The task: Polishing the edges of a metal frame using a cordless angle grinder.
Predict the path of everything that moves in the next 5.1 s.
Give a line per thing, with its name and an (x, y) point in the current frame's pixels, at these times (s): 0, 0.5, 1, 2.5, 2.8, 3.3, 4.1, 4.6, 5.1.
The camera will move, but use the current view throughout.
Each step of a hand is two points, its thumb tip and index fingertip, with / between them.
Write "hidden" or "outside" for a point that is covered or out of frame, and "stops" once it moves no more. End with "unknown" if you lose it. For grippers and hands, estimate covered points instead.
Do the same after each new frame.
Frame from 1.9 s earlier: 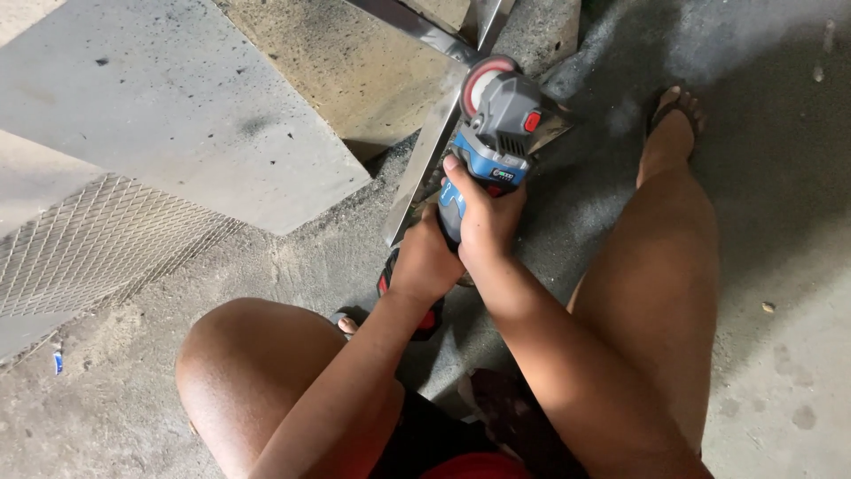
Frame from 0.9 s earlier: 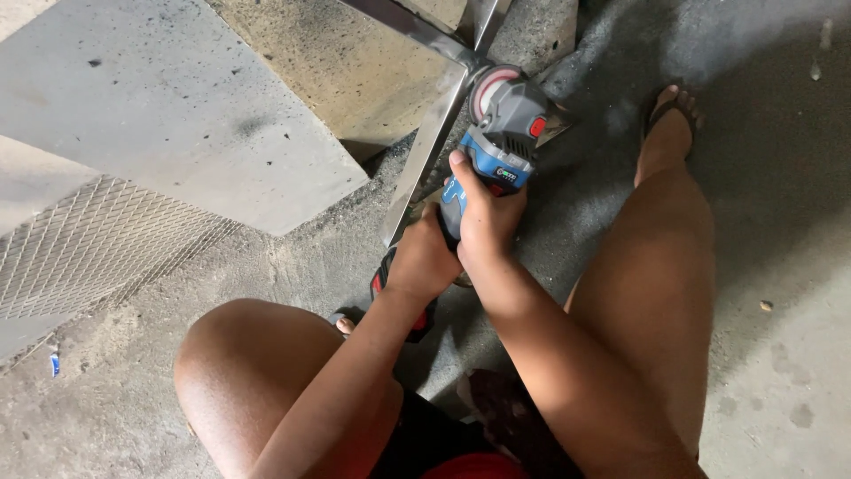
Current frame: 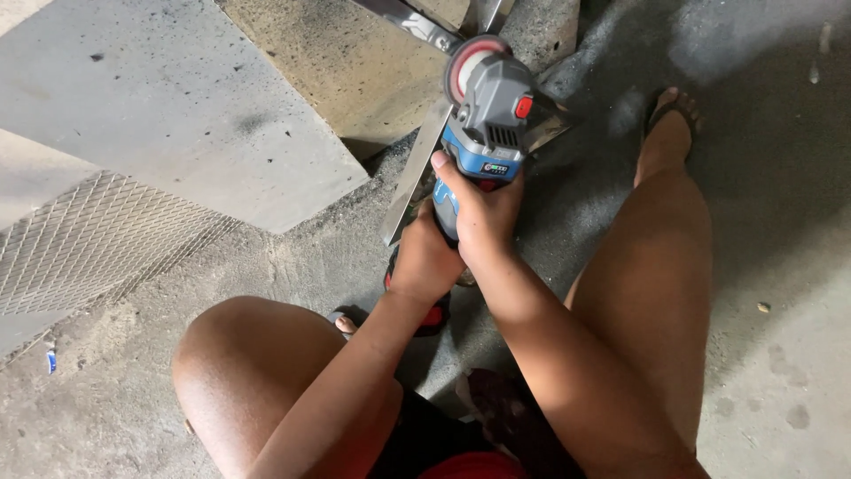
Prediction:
left hand: (474, 235)/(439, 200) (466, 240)/(434, 209) (466, 237)/(429, 204) (469, 231)/(436, 199) (466, 236)/(430, 203) (460, 239)/(429, 207) stops
right hand: (428, 151)/(482, 134) (439, 156)/(474, 149) (420, 154)/(477, 137) (421, 143)/(475, 124) (416, 155)/(465, 134) (431, 155)/(475, 144) stops

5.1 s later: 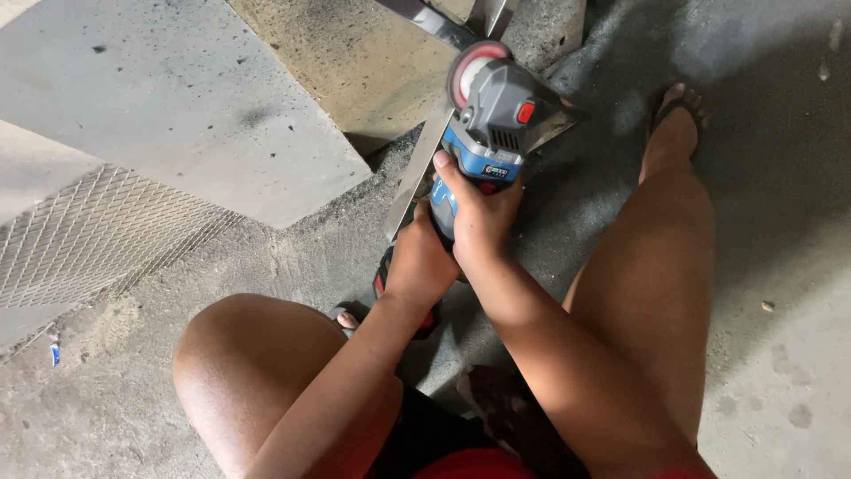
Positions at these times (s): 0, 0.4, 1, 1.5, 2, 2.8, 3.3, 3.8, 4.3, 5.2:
right hand: (433, 153)/(477, 140) (447, 155)/(483, 151) (447, 156)/(484, 151) (444, 161)/(480, 150) (422, 153)/(473, 138) (416, 153)/(473, 136) (452, 150)/(493, 145) (435, 145)/(488, 132) (436, 143)/(490, 130) (414, 137)/(474, 122)

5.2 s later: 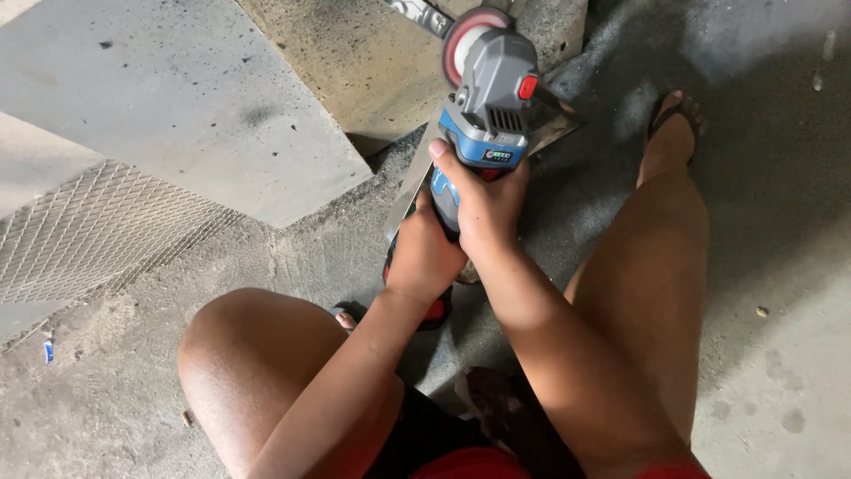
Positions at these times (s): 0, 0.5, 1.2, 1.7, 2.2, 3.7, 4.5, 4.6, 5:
blue and gray cordless angle grinder: (464, 165) (456, 156) (456, 158) (454, 162) (456, 160) (453, 162) (445, 165) (448, 168) (460, 176)
left hand: (468, 231)/(436, 193) (464, 231)/(427, 194) (463, 233)/(428, 198) (461, 231)/(427, 201) (465, 229)/(432, 200) (475, 230)/(434, 203) (478, 235)/(435, 205) (478, 237)/(435, 207) (475, 247)/(439, 217)
right hand: (419, 133)/(478, 119) (410, 143)/(455, 113) (409, 140)/(457, 114) (408, 146)/(451, 117) (410, 142)/(459, 113) (402, 151)/(457, 112) (394, 161)/(448, 117) (398, 163)/(450, 120) (416, 161)/(466, 141)

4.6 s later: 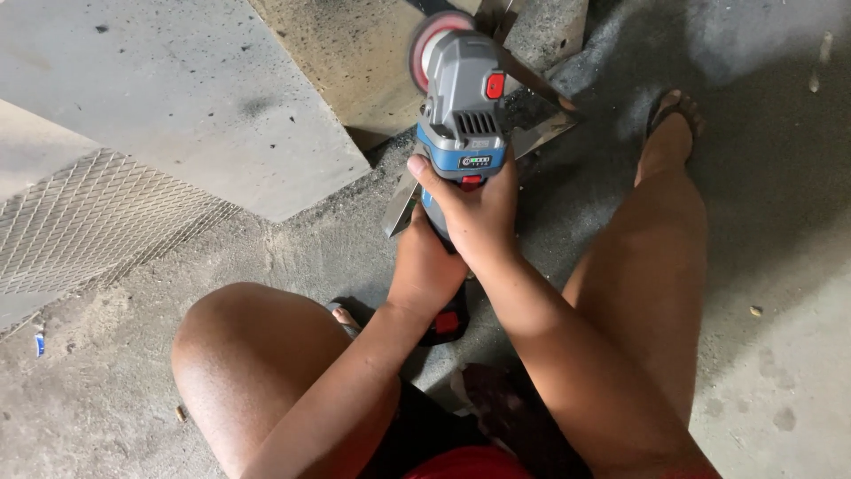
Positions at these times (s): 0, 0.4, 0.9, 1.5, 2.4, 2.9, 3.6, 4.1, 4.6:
blue and gray cordless angle grinder: (451, 169) (463, 177) (455, 168) (462, 168) (467, 182) (464, 178) (461, 178) (462, 175) (468, 172)
left hand: (480, 238)/(436, 207) (477, 248)/(440, 217) (477, 241)/(439, 212) (475, 241)/(439, 206) (460, 242)/(432, 211) (459, 239)/(432, 206) (454, 240)/(428, 209) (458, 237)/(431, 206) (462, 242)/(432, 206)
right hand: (402, 163)/(454, 120) (419, 161)/(470, 141) (404, 158)/(459, 126) (419, 155)/(466, 128) (451, 152)/(486, 149) (449, 150)/(486, 146) (446, 153)/(479, 146) (438, 149)/(479, 139) (448, 142)/(489, 136)

